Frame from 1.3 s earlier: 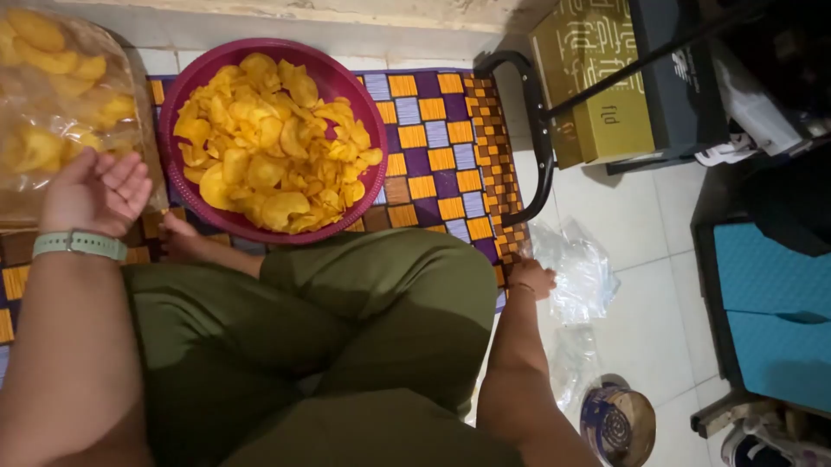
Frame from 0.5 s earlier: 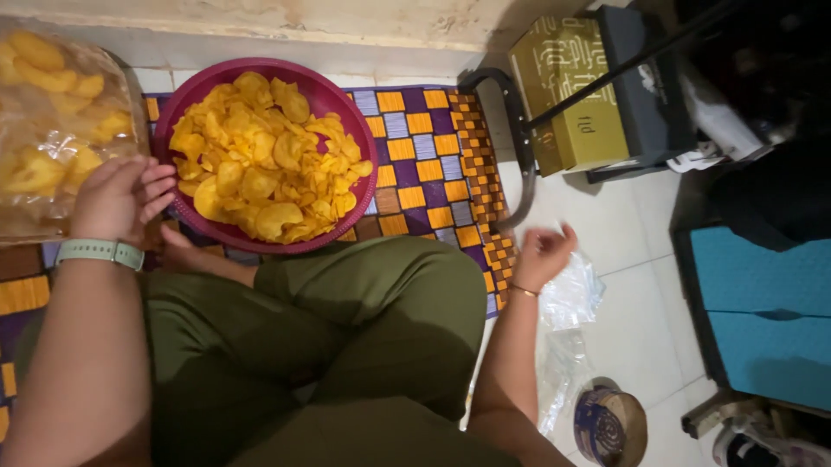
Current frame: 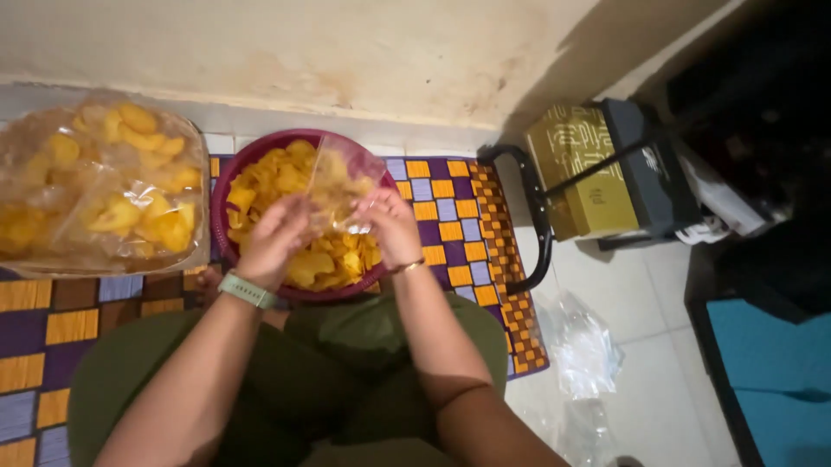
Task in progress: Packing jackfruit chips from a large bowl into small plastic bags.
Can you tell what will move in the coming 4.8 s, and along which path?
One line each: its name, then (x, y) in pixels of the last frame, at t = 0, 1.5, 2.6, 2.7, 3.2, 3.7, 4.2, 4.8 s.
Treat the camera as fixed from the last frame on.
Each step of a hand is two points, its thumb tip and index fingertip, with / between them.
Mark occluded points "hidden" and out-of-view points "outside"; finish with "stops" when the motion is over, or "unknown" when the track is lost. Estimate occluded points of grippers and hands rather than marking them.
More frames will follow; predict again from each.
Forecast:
small clear plastic bag: (343, 184) (302, 241) (303, 249) (305, 250) (312, 251) (328, 242) (312, 249) (324, 251)
left hand: (306, 211)/(303, 191) (309, 256)/(311, 210) (305, 239)/(308, 229) (301, 241)/(307, 232) (308, 244)/(314, 227) (302, 246)/(325, 218) (292, 239)/(305, 215) (306, 265)/(315, 236)
right hand: (361, 206)/(369, 192) (300, 237)/(299, 227) (303, 230)/(305, 220) (305, 230)/(311, 220) (317, 222)/(316, 219) (358, 203)/(351, 208) (310, 240)/(318, 218) (339, 218)/(338, 214)

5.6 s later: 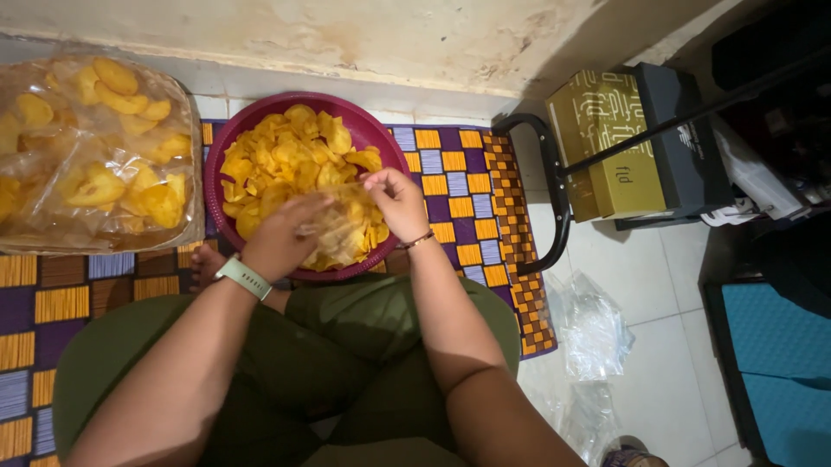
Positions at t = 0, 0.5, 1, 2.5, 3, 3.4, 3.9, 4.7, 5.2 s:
small clear plastic bag: (343, 221) (324, 220) (307, 229) (310, 225) (318, 221) (315, 224) (308, 218) (312, 212) (314, 183)
left hand: (312, 237)/(332, 198) (319, 203)/(321, 184) (298, 204)/(285, 200) (298, 197)/(293, 190) (290, 196)/(283, 204) (290, 207)/(284, 200) (290, 212)/(287, 190) (303, 214)/(306, 190) (295, 185)/(227, 148)
right hand: (368, 187)/(364, 184) (345, 200)/(340, 196) (321, 217)/(324, 211) (317, 220)/(316, 218) (345, 230)/(351, 217) (350, 235)/(353, 229) (355, 218)/(365, 210) (318, 206)/(320, 202) (343, 199)/(337, 192)

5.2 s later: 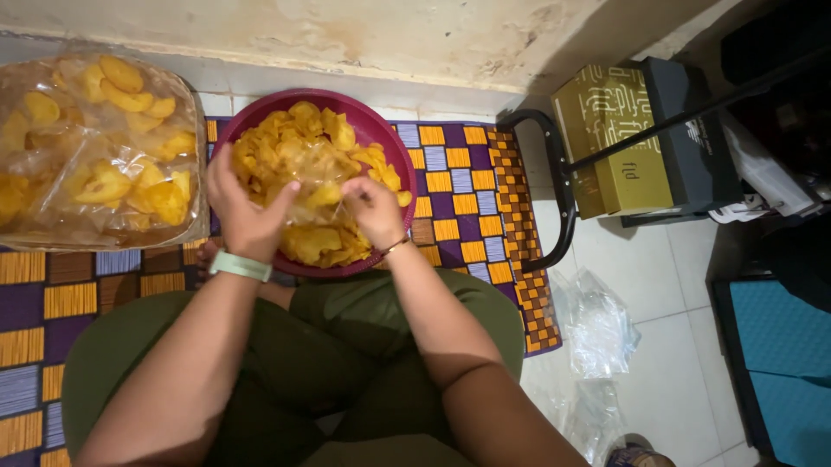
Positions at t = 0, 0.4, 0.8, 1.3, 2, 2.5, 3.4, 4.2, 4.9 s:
small clear plastic bag: (316, 179) (313, 181) (285, 159) (277, 152) (295, 165) (314, 199) (315, 211) (290, 170) (280, 168)
yellow jackfruit chip: (322, 196) (319, 199) (285, 176) (275, 171) (294, 182) (314, 208) hidden hidden hidden
large yellow jackfruit chip: hidden hidden hidden (342, 197) (350, 155) (323, 182) (301, 195) (263, 174) (251, 173)
left hand: (297, 181)/(229, 144) (312, 203)/(302, 180) (275, 185)/(262, 173) (267, 180)/(249, 172) (286, 191)/(277, 175) (314, 224)/(308, 195) (318, 208)/(318, 194) (281, 179)/(282, 167) (270, 181)/(264, 167)
right hand: (345, 196)/(339, 188) (340, 198)/(337, 192) (337, 234)/(346, 230) (359, 203)/(363, 199) (381, 164)/(377, 158) (350, 183)/(350, 177) (347, 188)/(348, 193) (301, 227)/(304, 221) (319, 243)/(325, 226)

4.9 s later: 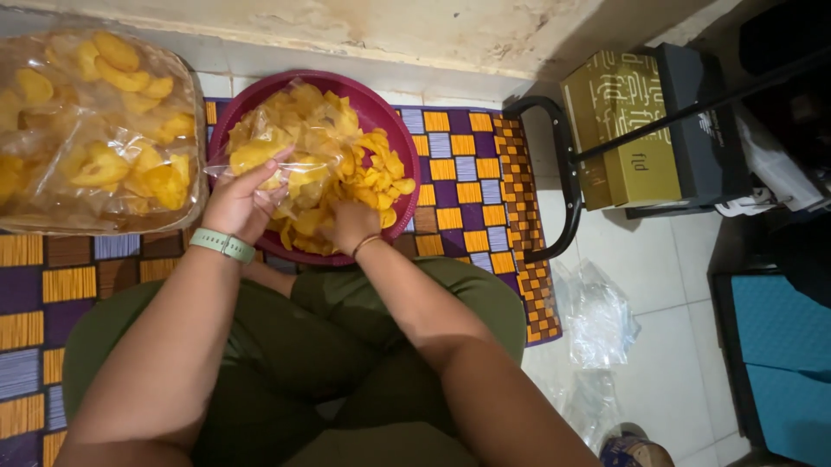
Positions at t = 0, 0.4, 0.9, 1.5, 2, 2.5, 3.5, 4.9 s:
small clear plastic bag: (286, 152) (284, 152) (284, 148) (284, 151) (279, 149) (281, 149) (320, 191) (331, 207)
large yellow jackfruit chip: (256, 156) (254, 156) (255, 153) (257, 155) (253, 152) (254, 153) (309, 180) (325, 207)
left hand: (275, 164)/(270, 151) (276, 163)/(269, 150) (274, 163)/(267, 149) (273, 165)/(267, 149) (273, 164)/(265, 146) (275, 161)/(267, 142) (313, 199)/(317, 179) (311, 186)/(315, 173)
right hand: (323, 229)/(330, 212) (338, 207)/(337, 191) (341, 218)/(345, 220) (346, 221)/(346, 213) (345, 213)/(352, 213) (353, 195)/(354, 188) (347, 193)/(345, 187) (358, 180)/(346, 173)

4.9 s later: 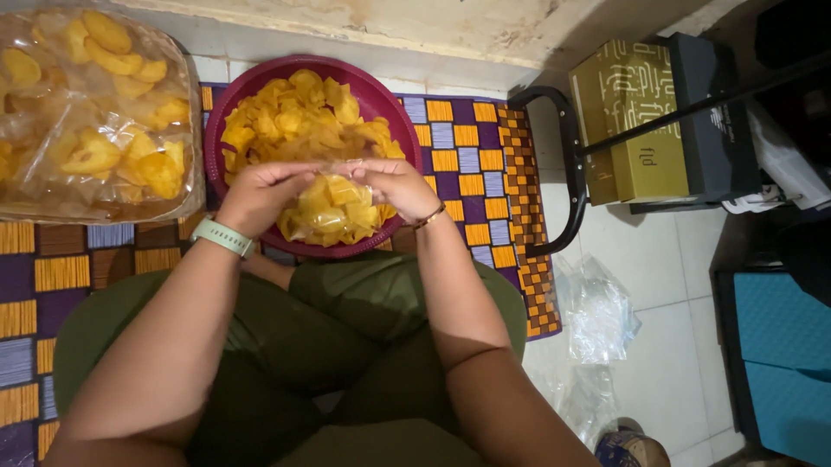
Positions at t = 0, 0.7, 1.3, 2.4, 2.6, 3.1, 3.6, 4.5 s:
small clear plastic bag: (331, 201) (329, 198) (325, 193) (96, 117) (113, 124) (119, 126) stops
large yellow jackfruit chip: (325, 201) (321, 206) (319, 202) (97, 126) (117, 131) stops
left hand: (311, 179)/(315, 166) (273, 165)/(287, 158) (291, 172)/(274, 172) (109, 155)/(37, 144) (143, 166)/(79, 140) (198, 166)/(147, 135) (209, 167)/(168, 139) (217, 162)/(182, 136)
right hand: (358, 173)/(346, 166) (367, 170)/(356, 162) (356, 172)/(365, 163) (405, 153)/(401, 138) (485, 158)/(486, 144) (539, 293)/(560, 295) (552, 307)/(560, 314) (555, 309)/(565, 314)

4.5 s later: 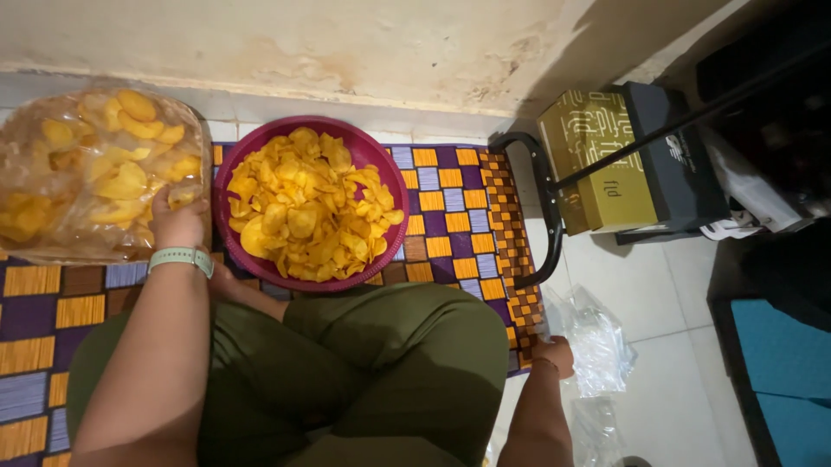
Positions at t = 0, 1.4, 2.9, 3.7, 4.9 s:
small clear plastic bag: (556, 324) (295, 216) (302, 241) stops
left hand: (200, 208)/(169, 186) (274, 222)/(277, 193) (291, 224)/(293, 228) (298, 231)/(294, 229) (288, 238)/(304, 225)
right hand: (539, 337)/(549, 342) (332, 215)/(338, 190) (345, 205)/(336, 203) (327, 211)/(322, 216) (324, 221)/(321, 218)

